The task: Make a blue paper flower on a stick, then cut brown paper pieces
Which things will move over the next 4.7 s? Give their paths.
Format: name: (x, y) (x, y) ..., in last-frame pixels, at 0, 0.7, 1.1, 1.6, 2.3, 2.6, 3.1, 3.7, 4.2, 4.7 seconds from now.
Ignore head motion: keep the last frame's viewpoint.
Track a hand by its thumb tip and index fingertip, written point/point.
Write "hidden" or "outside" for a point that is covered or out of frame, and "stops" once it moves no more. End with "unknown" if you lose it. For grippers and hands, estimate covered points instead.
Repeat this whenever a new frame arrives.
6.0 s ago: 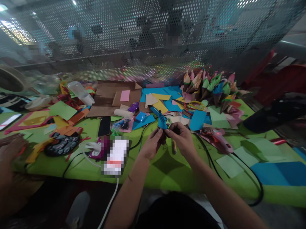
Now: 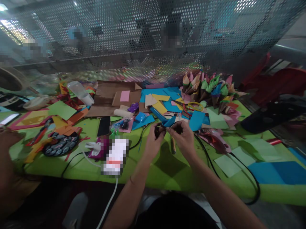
right hand: (168, 128)/(173, 130) (169, 130)/(168, 130) (161, 136)/(159, 134) (160, 137)/(159, 134) (160, 136)/(160, 134) (160, 136)/(160, 134) (160, 136)/(160, 135) (159, 136)/(160, 135) (159, 136)/(160, 135) (164, 133)/(163, 133)

